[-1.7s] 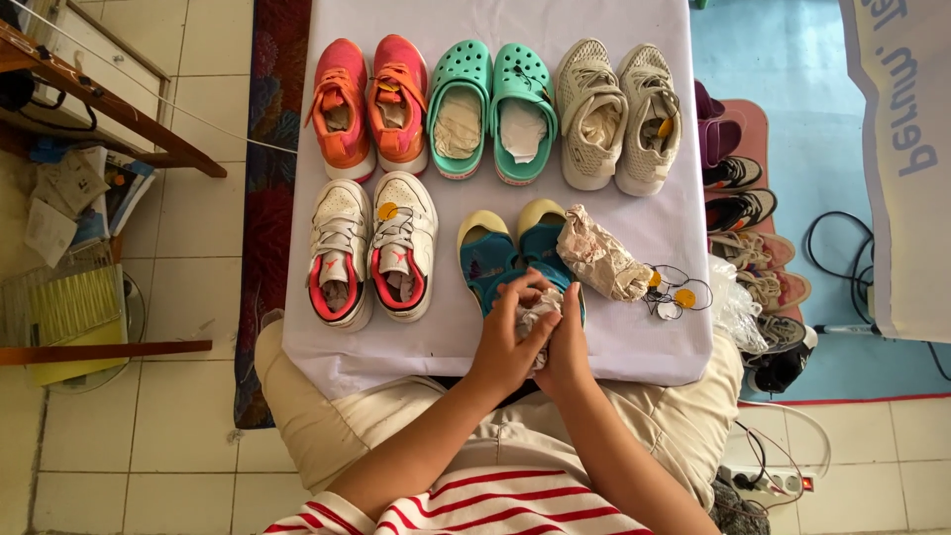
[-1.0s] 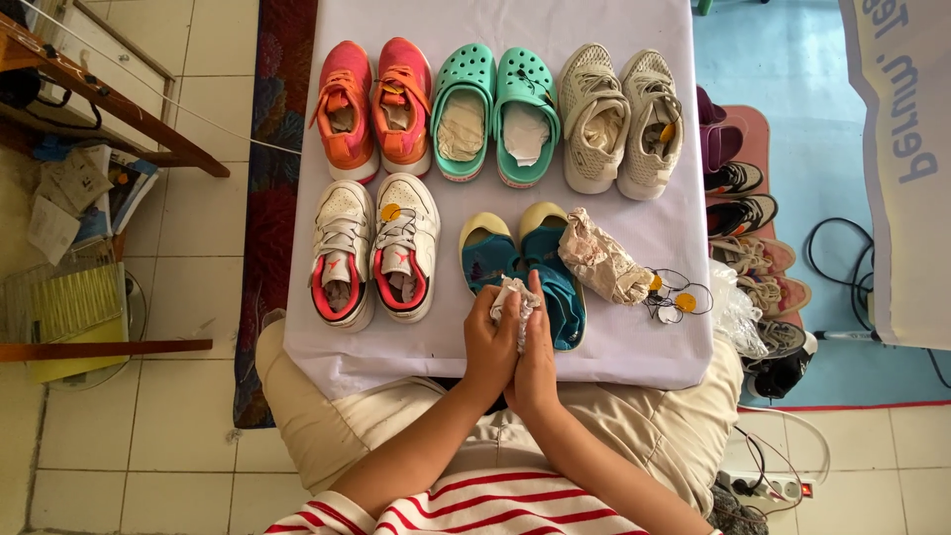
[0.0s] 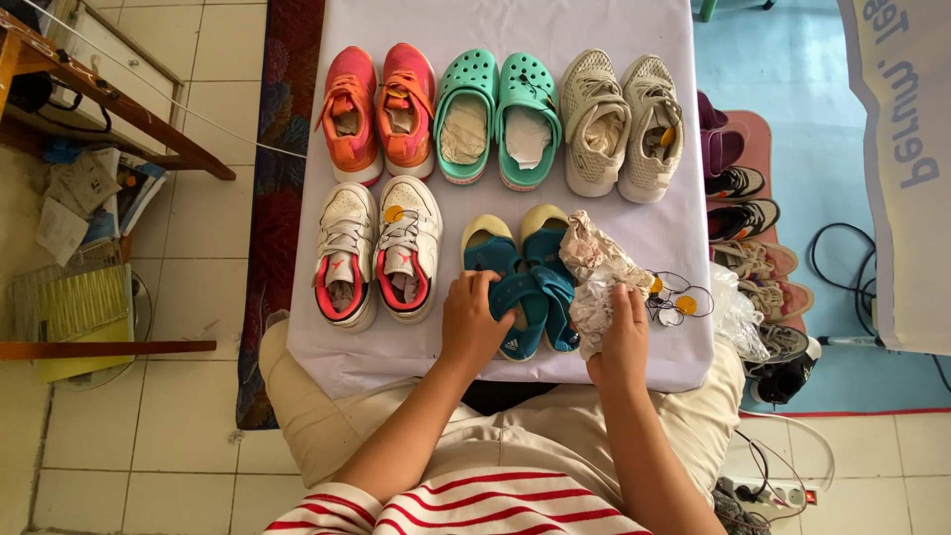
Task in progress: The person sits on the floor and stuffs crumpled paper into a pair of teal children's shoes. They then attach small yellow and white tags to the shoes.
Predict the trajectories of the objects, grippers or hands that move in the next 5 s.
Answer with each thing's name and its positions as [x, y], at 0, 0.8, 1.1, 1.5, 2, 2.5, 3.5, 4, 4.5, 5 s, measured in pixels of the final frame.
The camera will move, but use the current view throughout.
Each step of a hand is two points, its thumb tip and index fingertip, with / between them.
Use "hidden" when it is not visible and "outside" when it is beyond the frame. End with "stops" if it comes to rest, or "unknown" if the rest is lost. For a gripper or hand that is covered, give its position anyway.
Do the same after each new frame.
crumpled whitish paper wad: [597, 309] [518, 355] [518, 356] [513, 359] [516, 364] [516, 366] [518, 356] [520, 318] [499, 297] [497, 296]
teal child's shoe with cream toe: [501, 285] [501, 280] [501, 279] [504, 281] [502, 283] [497, 287] [487, 290] [482, 294] [476, 287] [473, 289]
left hand: [513, 312]/[497, 280] [498, 324]/[489, 292] [493, 319]/[491, 312] [489, 302]/[490, 300] [484, 291]/[492, 287] [479, 283]/[492, 278] [504, 291]/[487, 276] [484, 305]/[471, 263] [471, 305]/[466, 275] [475, 304]/[471, 280]
right hand: [623, 287]/[612, 280] [518, 351]/[512, 318] [513, 350]/[506, 325] [510, 347]/[507, 335] [510, 351]/[505, 338] [511, 354]/[505, 341] [522, 342]/[507, 315] [525, 295]/[531, 283] [503, 295]/[511, 281] [485, 311]/[502, 302]

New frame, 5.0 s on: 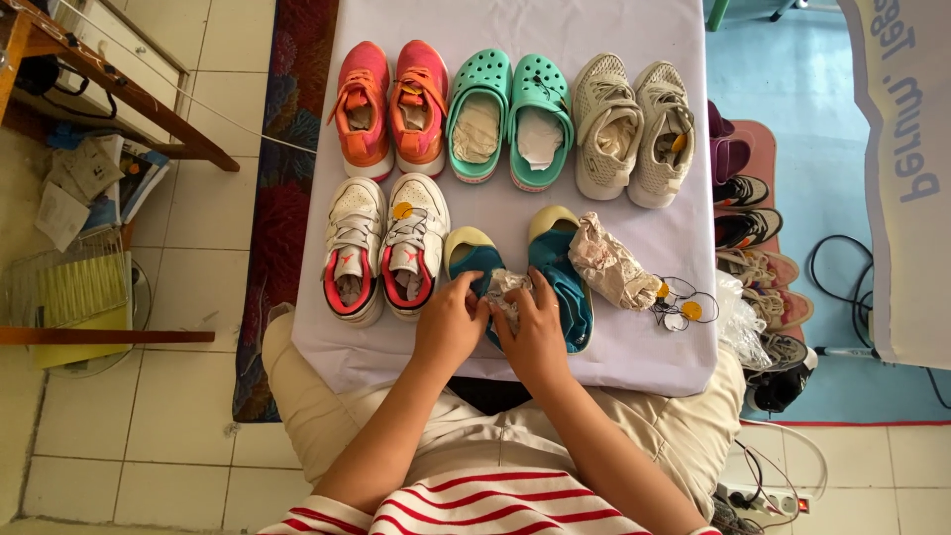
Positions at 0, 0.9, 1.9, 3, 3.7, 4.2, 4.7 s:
crumpled whitish paper wad: [505, 293] hidden [514, 319] stops
left hand: [483, 301]/[480, 276] [499, 306]/[493, 292] [499, 301]/[491, 263] stops
right hand: [494, 307]/[511, 299] [509, 326]/[495, 320] [527, 329]/[518, 315] [526, 346]/[521, 334] [528, 353]/[527, 335] [532, 353]/[533, 348] [526, 352]/[530, 344]

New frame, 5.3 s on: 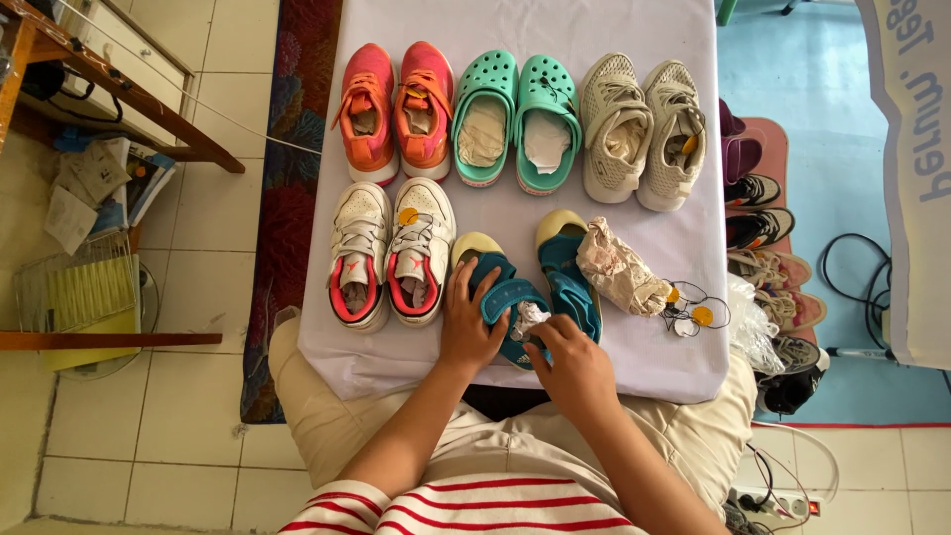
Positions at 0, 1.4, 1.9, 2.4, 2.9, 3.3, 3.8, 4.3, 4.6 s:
left hand: [506, 306]/[496, 269] [509, 307]/[497, 269] [508, 309]/[496, 272] [507, 309]/[495, 271] [507, 309]/[496, 271] [514, 318]/[502, 277] [511, 319]/[496, 284] [513, 298]/[497, 288] [513, 275]/[490, 286]
right hand: [529, 347]/[531, 337] [527, 353]/[528, 345] [642, 319]/[643, 311] [600, 314]/[600, 305] [616, 311]/[615, 302] [587, 327]/[588, 317] [528, 357]/[529, 341] [511, 359]/[509, 319] [507, 355]/[508, 318]

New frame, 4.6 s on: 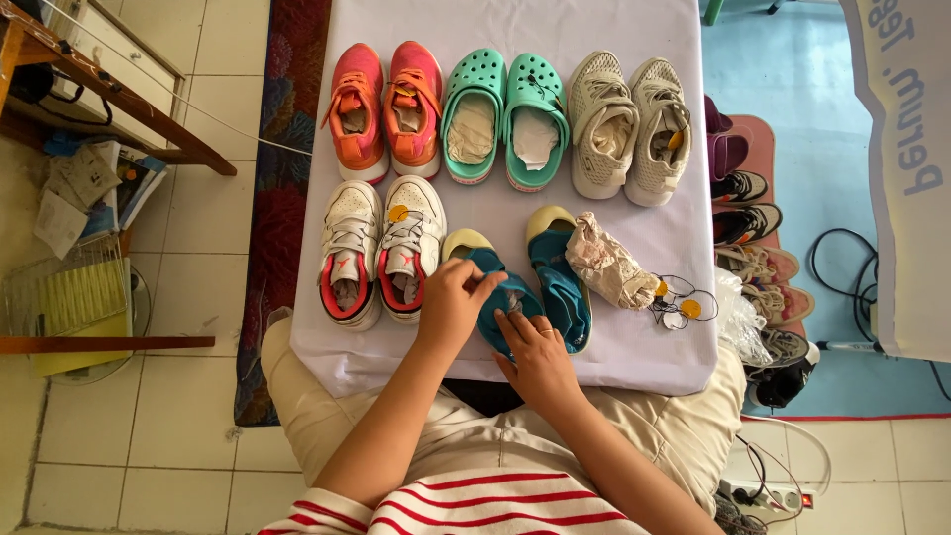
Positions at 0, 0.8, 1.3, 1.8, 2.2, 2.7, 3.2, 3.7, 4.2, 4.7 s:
left hand: [502, 274]/[480, 285] [467, 301]/[469, 301] [470, 335]/[472, 318] [472, 330]/[468, 307] [468, 333]/[474, 311] [478, 331]/[474, 309] [501, 337]/[493, 338] [500, 350]/[497, 334] [503, 345]/[500, 338] [529, 337]/[523, 310]
right hand: [497, 354]/[498, 316] [510, 286]/[513, 273] [547, 280]/[546, 276] [550, 283]/[550, 277] [545, 290]/[544, 280] [533, 301]/[535, 293] [546, 297]/[546, 290] [534, 305]/[530, 298] [531, 303]/[527, 299] [553, 295]/[553, 294]

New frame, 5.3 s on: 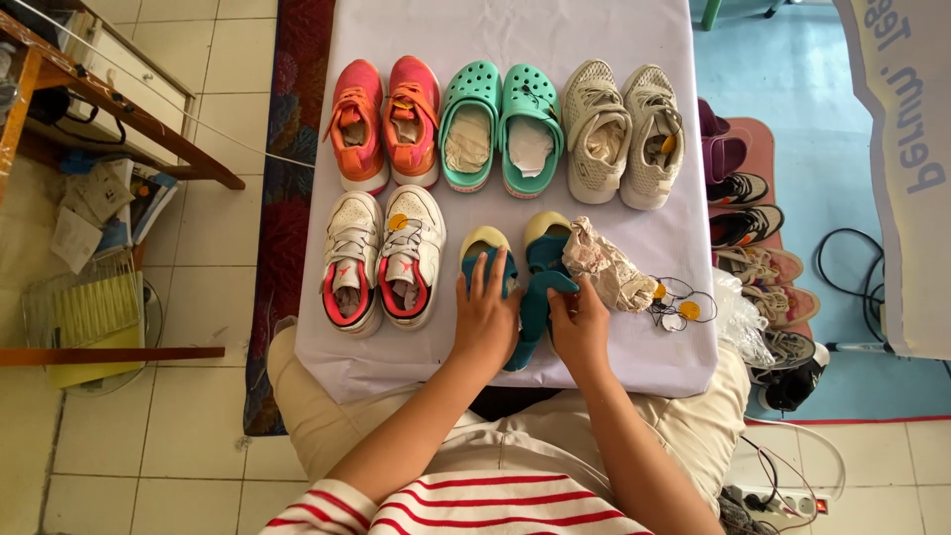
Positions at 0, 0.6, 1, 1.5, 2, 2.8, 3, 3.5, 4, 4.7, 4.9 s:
left hand: [520, 299]/[521, 293] [520, 314]/[508, 280] [470, 297]/[490, 270] [495, 312]/[491, 275] [476, 318]/[454, 285] [484, 311]/[465, 291] [484, 313]/[470, 301] [530, 319]/[516, 300] [519, 322]/[516, 304] [484, 276]/[491, 273] [504, 274]/[504, 266]
right hand: [556, 291]/[558, 295] [554, 297]/[557, 301] [555, 296]/[559, 297] [555, 299]/[555, 300] [555, 298]/[557, 298] [553, 299]/[555, 298] [557, 295]/[559, 297] [554, 288]/[560, 297] [553, 282]/[558, 287] [518, 283]/[521, 286] [514, 290]/[514, 289]

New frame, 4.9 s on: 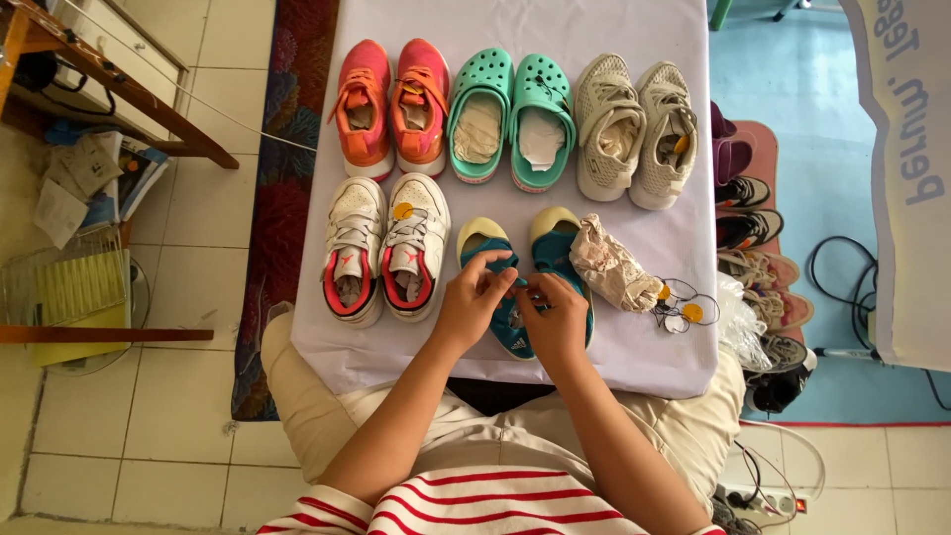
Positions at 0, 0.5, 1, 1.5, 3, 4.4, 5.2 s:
left hand: [512, 270]/[512, 262] [506, 270]/[511, 274] [493, 273]/[504, 274] [492, 284]/[499, 276] [492, 305]/[495, 281] [494, 304]/[500, 282] [496, 304]/[501, 285]
right hand: [521, 287]/[521, 286] [511, 325]/[516, 325] [506, 335]/[514, 334] [507, 334]/[508, 325] [505, 337]/[507, 308] [507, 335]/[513, 309] [507, 336]/[517, 306]

